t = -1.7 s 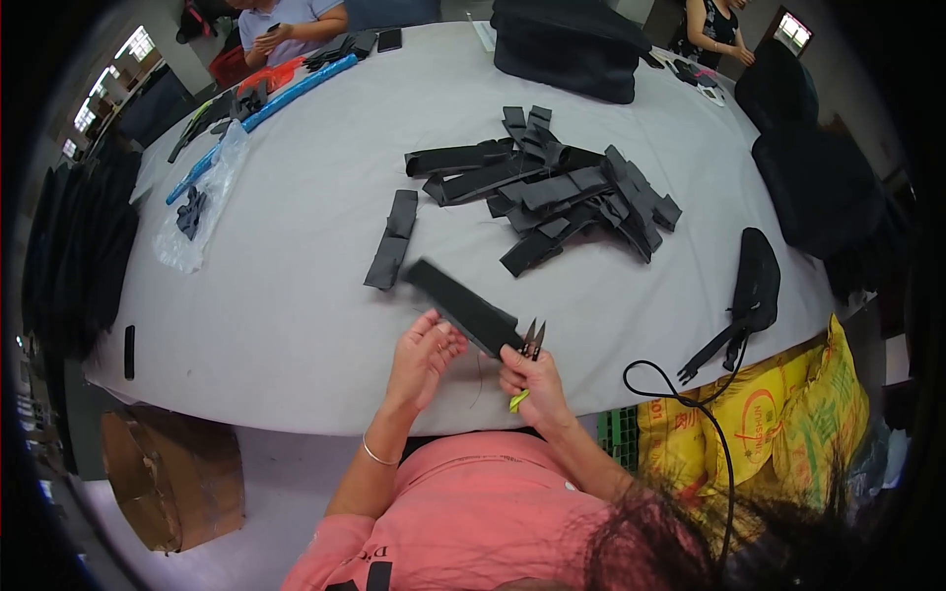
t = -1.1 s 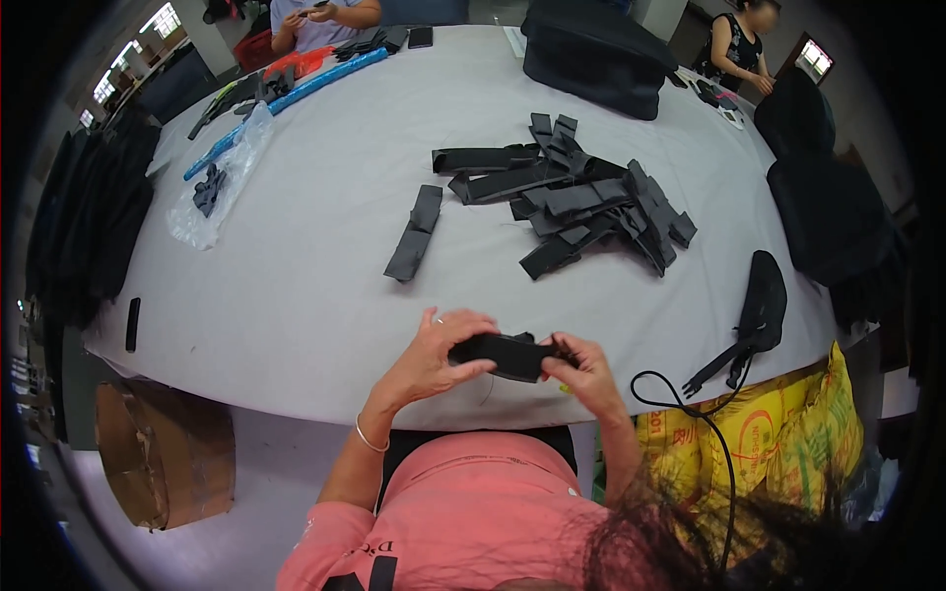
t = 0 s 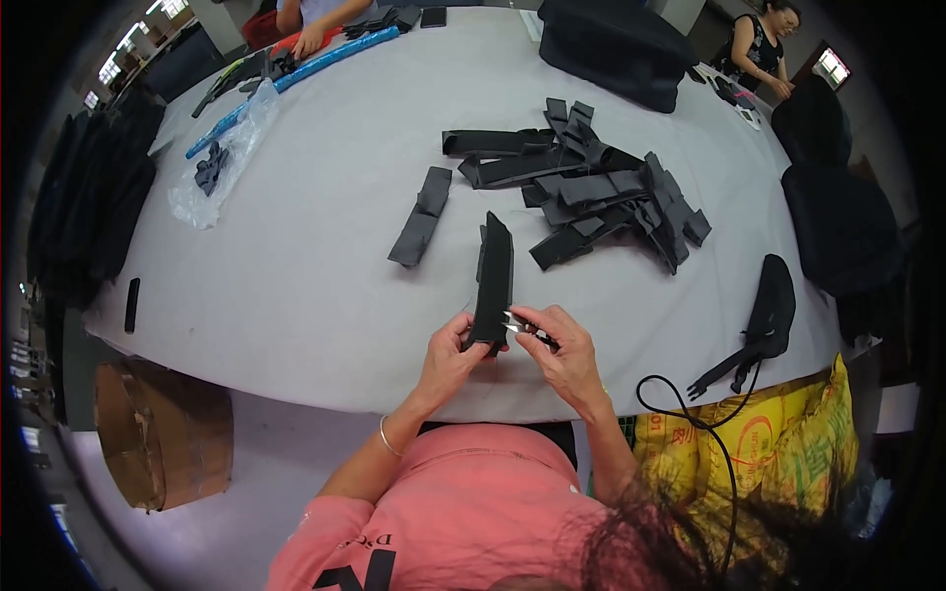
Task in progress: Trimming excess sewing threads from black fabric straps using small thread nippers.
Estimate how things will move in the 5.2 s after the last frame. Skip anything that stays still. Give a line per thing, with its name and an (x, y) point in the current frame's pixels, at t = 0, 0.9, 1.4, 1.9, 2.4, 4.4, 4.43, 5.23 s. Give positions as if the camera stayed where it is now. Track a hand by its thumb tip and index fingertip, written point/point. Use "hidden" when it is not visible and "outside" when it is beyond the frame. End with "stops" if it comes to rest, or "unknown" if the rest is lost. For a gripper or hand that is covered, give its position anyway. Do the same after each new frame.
black fabric strap: (494, 284) (502, 303) (512, 338) (502, 337) (492, 340) (478, 332) (478, 333) (488, 323)
thread nippers with yellow cord: (529, 329) (519, 343) (578, 314) (556, 309) (520, 340) (531, 339) (531, 340) (540, 339)
left hand: (491, 337)/(492, 328) (490, 335)/(495, 343) (494, 364)/(496, 363) (492, 358)/(495, 347) (486, 345)/(487, 335) (487, 355)/(486, 341) (486, 355)/(486, 341) (482, 342)/(479, 320)
right hand: (521, 338)/(516, 310) (506, 346)/(505, 319) (552, 306)/(544, 315) (533, 298)/(533, 293) (519, 343)/(517, 327) (521, 343)/(519, 324) (520, 343)/(518, 324) (528, 347)/(531, 323)

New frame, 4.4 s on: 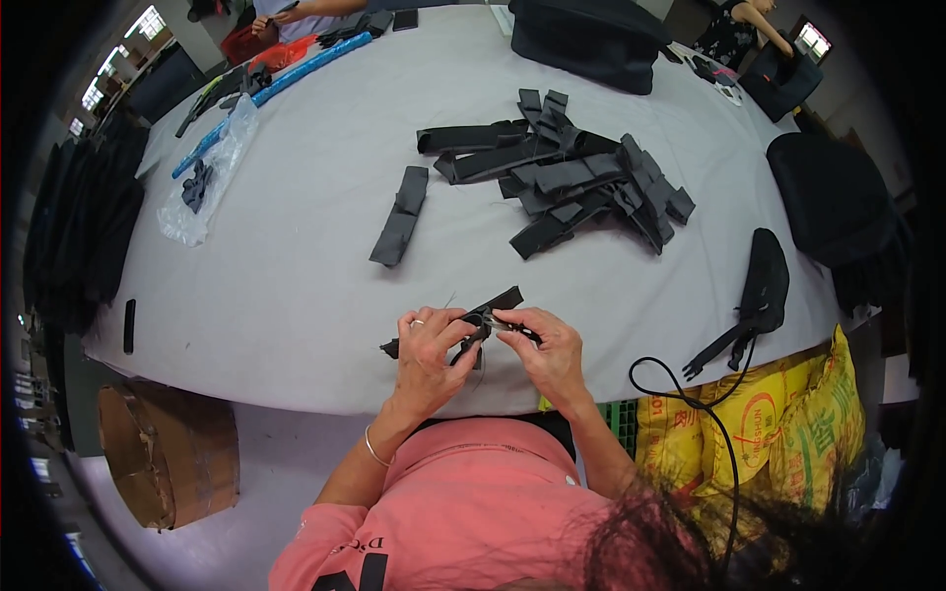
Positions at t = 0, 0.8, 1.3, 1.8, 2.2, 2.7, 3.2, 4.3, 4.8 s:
black fabric strap: (461, 325) (470, 314) (470, 315) (472, 318) (453, 290) (472, 296) (474, 301) (475, 299) (485, 302)
thread nippers with yellow cord: (514, 328) (523, 327) (517, 335) (510, 336) (534, 324) (510, 338) (495, 380) (515, 343) (508, 365)
left hand: (471, 347)/(469, 333) (465, 334)/(460, 312) (460, 331)/(462, 309) (462, 332)/(465, 316) (433, 320)/(436, 315) (452, 331)/(449, 298) (464, 322)/(465, 310) (483, 359)/(484, 298) (489, 363)/(497, 306)
right hand: (503, 332)/(500, 313) (511, 335)/(512, 312) (508, 339)/(507, 323) (508, 337)/(506, 326) (517, 328)/(523, 306) (494, 346)/(494, 319) (499, 376)/(480, 367) (507, 345)/(506, 322) (512, 358)/(502, 348)

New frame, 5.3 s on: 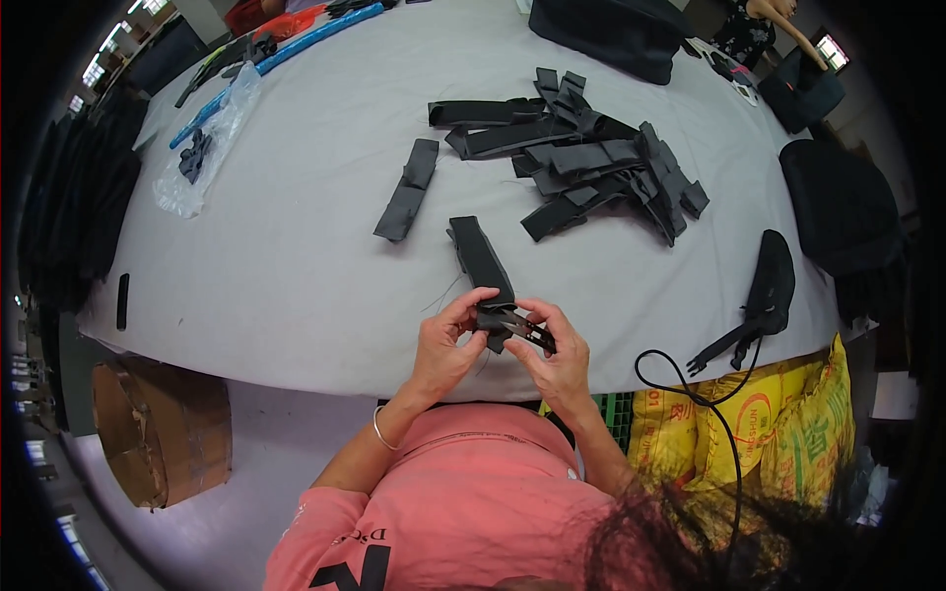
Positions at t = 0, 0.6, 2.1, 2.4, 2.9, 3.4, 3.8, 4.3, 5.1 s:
black fabric strap: (483, 278) (488, 282) (476, 293) (474, 350) (467, 355) (467, 356) (466, 356) (460, 354) (453, 343)
thread nippers with yellow cord: (529, 331) (514, 334) (514, 332) (535, 303) (506, 300) (500, 300) (498, 299) (504, 318) (493, 329)
left hand: (483, 332)/(492, 288) (486, 337)/(501, 304) (473, 314)/(480, 290) (487, 313)/(498, 292) (470, 299)/(482, 295) (470, 302)/(483, 299) (471, 303)/(483, 300) (459, 294)/(471, 287) (439, 282)/(450, 285)
right hand: (510, 336)/(517, 316) (509, 337)/(512, 326) (503, 333)/(496, 322) (509, 303)/(501, 299) (511, 305)/(505, 283) (508, 303)/(501, 289) (505, 303)/(498, 291) (493, 324)/(492, 308) (493, 336)/(493, 318)

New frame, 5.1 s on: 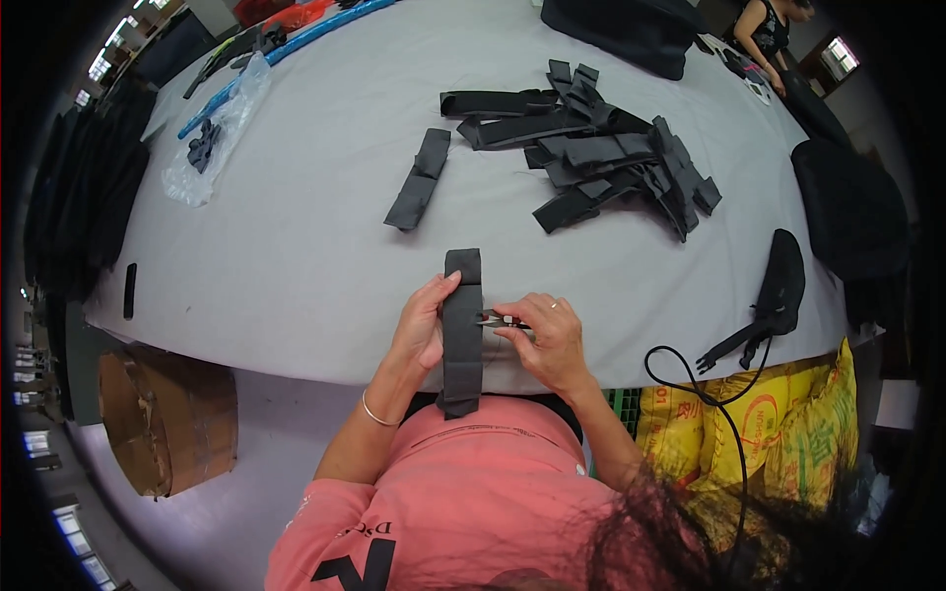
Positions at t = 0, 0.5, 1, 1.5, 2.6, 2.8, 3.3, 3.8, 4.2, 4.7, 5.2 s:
black fabric strap: (463, 334) (467, 335) (466, 343) stops
thread nippers with yellow cord: (504, 321) (505, 316) (500, 302) (494, 296) (485, 331) (485, 335) (492, 328) (481, 334) (483, 331) (495, 317) (491, 315)
left hand: (450, 272)/(461, 275) (453, 270)/(461, 280) (458, 274)/(470, 279) (473, 307)/(471, 303) (460, 295)/(467, 289) (460, 296)/(466, 294) (458, 282)/(467, 281) (459, 286)/(465, 290) (465, 282)/(468, 291) (461, 294)/(471, 292) (468, 290)/(467, 281)
right hand: (504, 328)/(504, 309) (498, 315)/(502, 307) (495, 308)/(490, 304) (488, 302)/(483, 299) (476, 333)/(486, 323) (478, 335)/(489, 327) (477, 333)/(477, 315) (476, 340)/(460, 322) (477, 338)/(462, 320) (490, 329)/(474, 312) (495, 322)/(477, 305)

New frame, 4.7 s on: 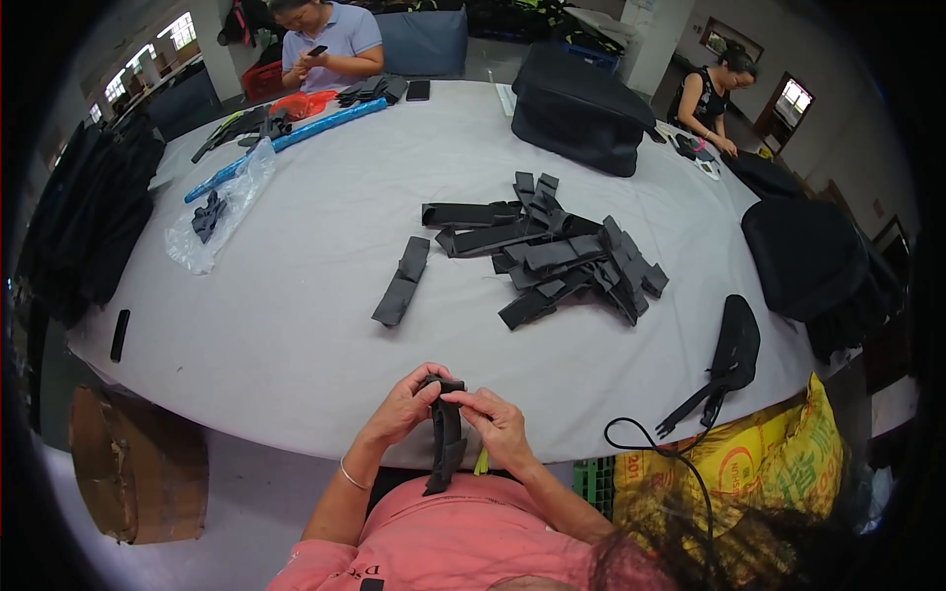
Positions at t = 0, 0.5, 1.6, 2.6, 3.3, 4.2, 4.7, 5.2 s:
thread nippers with yellow cord: (466, 400) (462, 398) (473, 403) (489, 404) (478, 400) stops
left hand: (436, 380)/(445, 379) (442, 377)/(441, 370) (444, 379)/(444, 373) (445, 371)/(449, 371) (428, 362)/(451, 363) (427, 361)/(448, 357) stops
right hand: (461, 411)/(447, 396) (466, 405)/(450, 389) (465, 413)/(448, 400) (485, 411)/(478, 392) (471, 405)/(470, 392) stops

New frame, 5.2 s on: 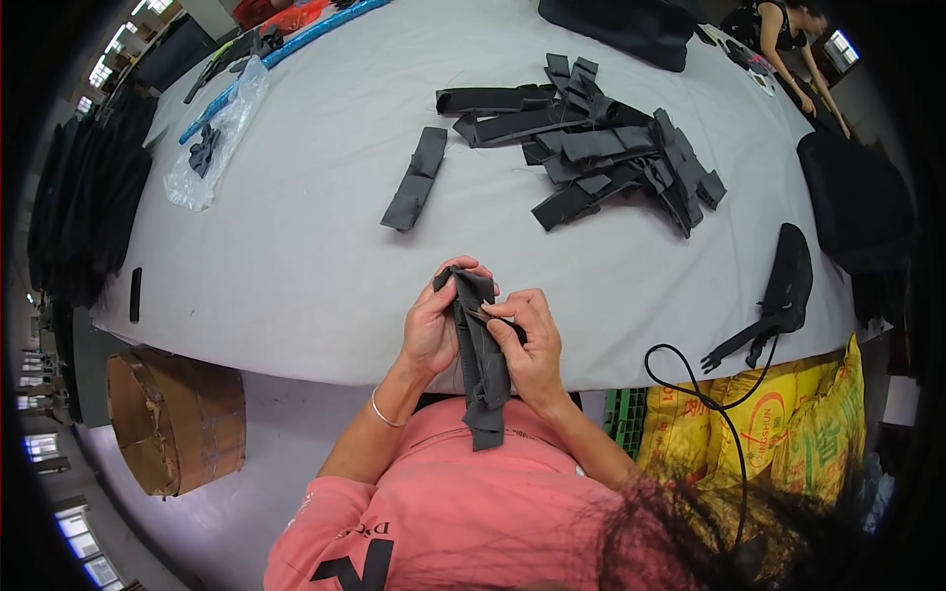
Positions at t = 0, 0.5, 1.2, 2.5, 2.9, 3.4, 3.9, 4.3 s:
black fabric strap: (479, 356) (479, 357) (469, 355) (477, 343) (473, 339) (471, 332) (458, 273) (477, 267)
thread nippers with yellow cord: (503, 321) (501, 318) (490, 313) (488, 305) (499, 302) (508, 301) (561, 292) (579, 279)
left hand: (448, 275)/(469, 261) (446, 277)/(466, 267) (442, 281)/(458, 269) (464, 278)/(458, 283) (456, 272)/(451, 276) (453, 263)/(449, 268) (396, 239)/(399, 231) (423, 261)/(424, 255)
right hand: (491, 321)/(491, 309) (490, 321)/(492, 310) (478, 312)/(482, 301) (484, 311)/(486, 299) (492, 309)/(496, 295) (496, 309)/(498, 284) (541, 290)/(541, 273) (566, 279)/(569, 264)

